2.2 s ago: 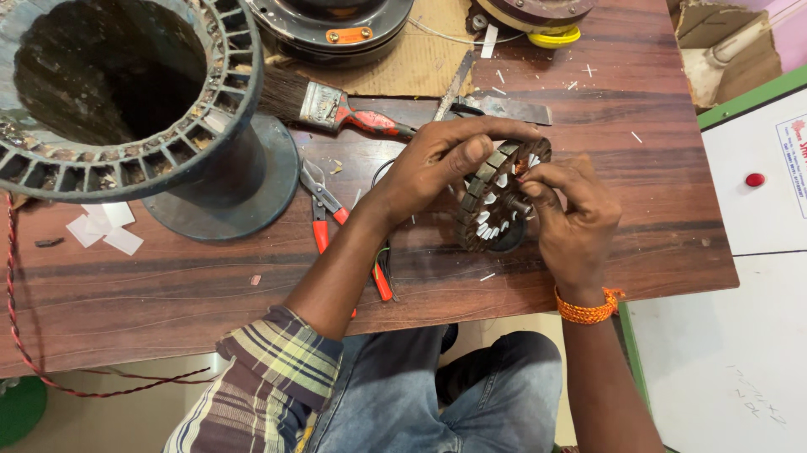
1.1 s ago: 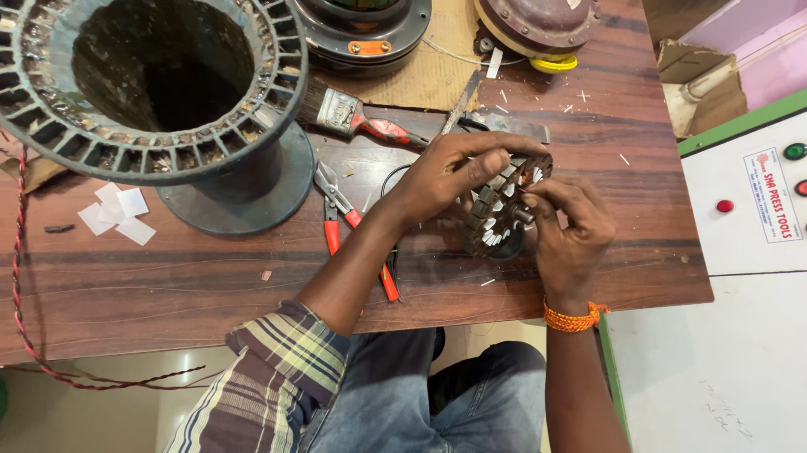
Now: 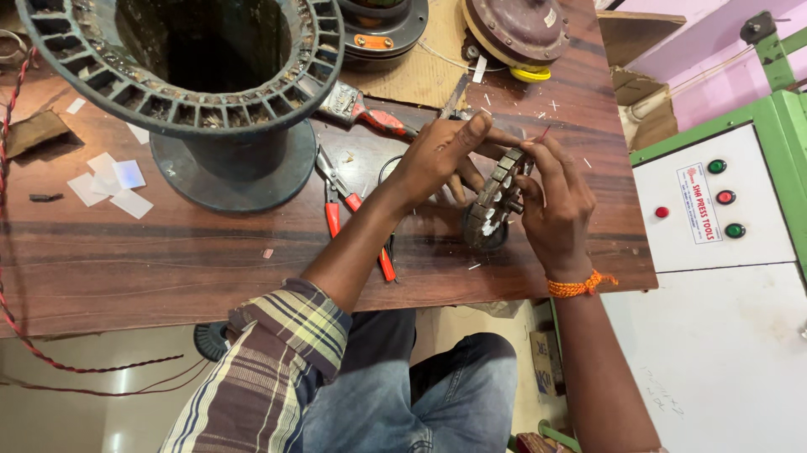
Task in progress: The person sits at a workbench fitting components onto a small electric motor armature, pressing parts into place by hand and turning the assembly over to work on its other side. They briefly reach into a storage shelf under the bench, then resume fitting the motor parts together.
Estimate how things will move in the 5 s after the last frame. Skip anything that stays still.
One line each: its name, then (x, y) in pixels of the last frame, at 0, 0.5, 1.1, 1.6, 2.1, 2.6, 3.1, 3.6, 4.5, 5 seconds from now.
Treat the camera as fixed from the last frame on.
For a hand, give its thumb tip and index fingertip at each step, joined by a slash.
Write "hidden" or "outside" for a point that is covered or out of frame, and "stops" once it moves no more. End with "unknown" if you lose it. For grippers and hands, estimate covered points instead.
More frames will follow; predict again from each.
round slotted motor armature with shaft: (497, 199) (501, 205) (504, 206) (512, 220) (478, 210) (500, 226) (478, 360) (431, 379) (432, 389) (434, 394)
short thin red wire sleeve: (545, 132) (559, 164) (522, 197) (533, 209) (542, 218) (562, 268) (592, 342) (456, 345) (454, 349) (450, 357)
left hand: (481, 117)/(515, 141) (475, 114)/(514, 142) (447, 94)/(495, 131) (509, 234)/(551, 160) (477, 219)/(452, 187) (485, 219)/(480, 207) (443, 350)/(449, 322) (410, 381)/(414, 348) (419, 382)/(419, 360) (422, 389)/(423, 365)
right hand: (519, 169)/(531, 144) (565, 158)/(565, 147) (531, 199)/(532, 188) (560, 230)/(556, 230) (537, 226)/(533, 231) (565, 240)/(556, 241) (597, 352)/(596, 337) (470, 359)/(475, 341) (470, 361)/(476, 356) (468, 367)/(475, 369)

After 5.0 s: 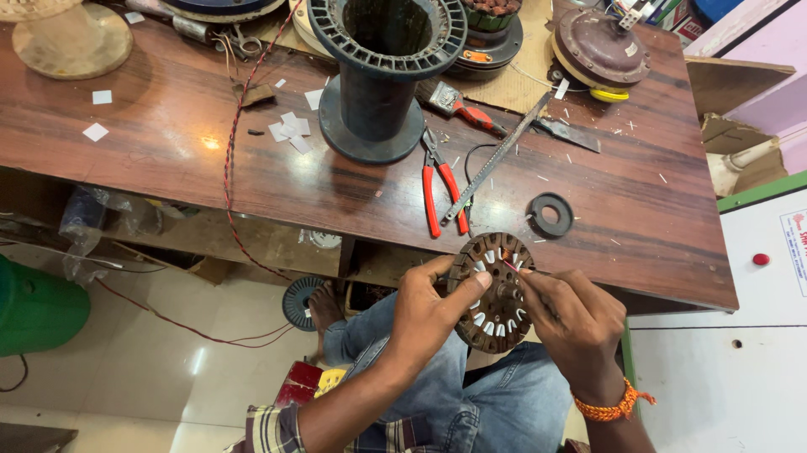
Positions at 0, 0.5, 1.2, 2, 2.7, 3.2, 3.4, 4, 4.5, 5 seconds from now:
round slotted motor armature with shaft: (493, 292) (495, 298) (497, 303) (494, 315) (492, 334) (483, 336) (488, 333) (493, 238) (517, 207) (586, 246)
short thin red wire sleeve: (509, 266) (511, 274) (514, 276) (503, 283) (501, 289) (514, 295) (556, 298) (591, 246) (617, 206) (617, 206)
left hand: (485, 279)/(486, 274) (486, 285)/(487, 275) (490, 291)/(487, 285) (488, 312)/(479, 299) (489, 334)/(480, 320) (476, 334)/(471, 322) (467, 329)/(470, 321) (471, 242)/(470, 225) (551, 295)/(557, 264) (587, 273)/(624, 164)
right hand: (524, 279)/(530, 273) (521, 287)/(532, 282) (525, 284)/(534, 284) (522, 284)/(516, 283) (518, 291)/(519, 289) (533, 300)/(531, 299) (575, 304)/(572, 303) (562, 262)/(626, 201) (530, 237)/(537, 219) (585, 262)/(584, 237)

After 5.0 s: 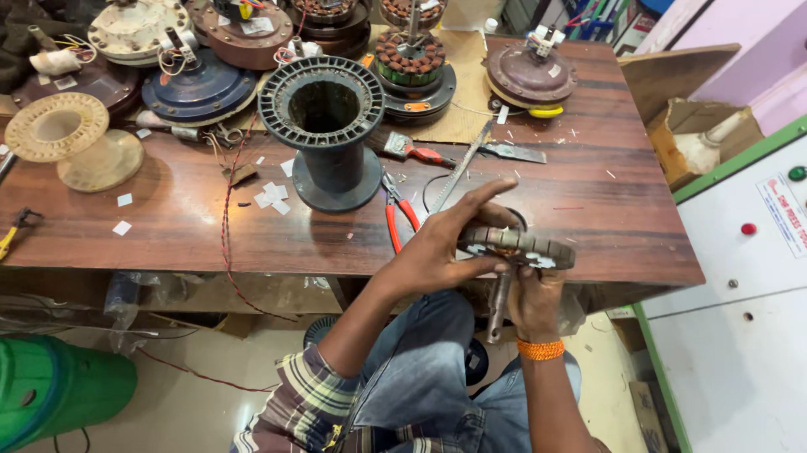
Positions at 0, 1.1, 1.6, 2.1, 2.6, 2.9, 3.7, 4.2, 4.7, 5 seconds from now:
round slotted motor armature with shaft: (516, 249) (509, 217) (505, 206) (524, 211) (524, 224) (520, 227) (513, 224) stops
left hand: (505, 272)/(509, 183) (491, 225)/(515, 198) (498, 210)/(505, 187) (508, 220)/(524, 197) (499, 232)/(528, 213) (494, 230)/(524, 213) (493, 266)/(523, 247) (498, 264)/(521, 252) (511, 251)/(510, 240) (516, 246)/(515, 245)
right hand: (530, 262)/(527, 241) (518, 217)/(511, 200) (510, 218)/(512, 195) (553, 238)/(548, 234) (534, 251)/(532, 248) (509, 239)/(521, 242) (524, 266)/(526, 252) (526, 281)/(523, 278) (538, 238)/(545, 235) (537, 215)/(540, 213)

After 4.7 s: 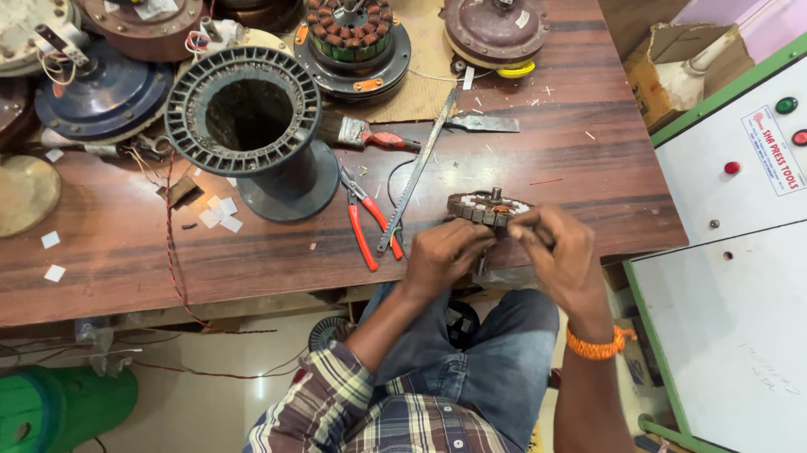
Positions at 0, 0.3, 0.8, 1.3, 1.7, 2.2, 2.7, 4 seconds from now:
round slotted motor armature with shaft: (492, 209) (491, 210) (498, 210) (503, 214) (501, 213) (501, 231) (488, 190) (476, 176)
left hand: (489, 245)/(486, 234) (494, 236)/(493, 234) (497, 227)/(494, 229) (491, 232)/(521, 179) (489, 232)/(508, 203) (487, 252)/(528, 240) (463, 196)/(487, 168) (471, 200)/(473, 197)
right hand: (516, 230)/(524, 225) (513, 205)/(517, 200) (517, 189)/(524, 188) (532, 188)/(535, 187) (527, 235)/(528, 231) (503, 251)/(507, 255) (495, 216)/(499, 213) (492, 158)/(495, 154)

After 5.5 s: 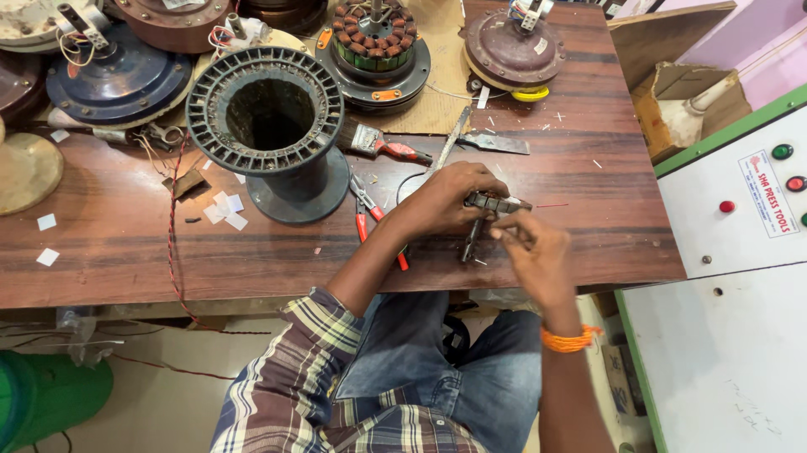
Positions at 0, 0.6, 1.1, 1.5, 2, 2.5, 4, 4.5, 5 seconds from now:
left hand: (490, 216)/(506, 192) (467, 241)/(483, 229) (478, 220)/(472, 221) (481, 209)/(478, 209) (495, 223)/(521, 169) (489, 218)/(497, 192) (480, 215)/(477, 217) (480, 209)/(476, 207) (492, 219)/(517, 171)
right hand: (499, 230)/(502, 224) (497, 264)/(501, 258) (497, 186)/(500, 182) (509, 181)/(513, 177) (531, 187)/(531, 187) (509, 232)/(511, 226) (496, 190)/(500, 188) (503, 179)/(506, 181) (523, 190)/(523, 190)

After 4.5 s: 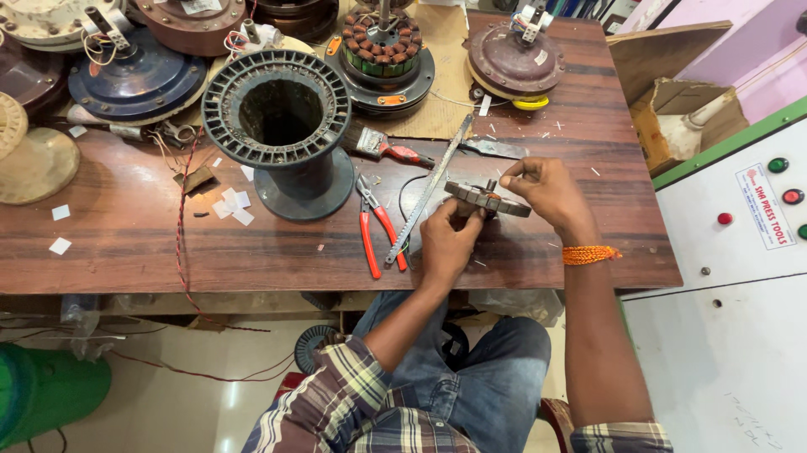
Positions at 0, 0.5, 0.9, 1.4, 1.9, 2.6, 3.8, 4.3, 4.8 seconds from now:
left hand: (480, 210)/(476, 208) (491, 220)/(516, 172) (486, 220)/(499, 193) (488, 219)/(500, 193) (472, 258)/(490, 233) (479, 220)/(477, 214) (492, 218)/(504, 193) (489, 219)/(502, 196) (475, 261)/(493, 233)
right hand: (503, 183)/(505, 185) (522, 194)/(522, 194) (527, 212)/(525, 212) (508, 229)/(510, 226) (483, 252)/(489, 246) (497, 187)/(501, 185) (515, 220)/(519, 214) (514, 224)/(514, 220) (489, 246)/(491, 241)

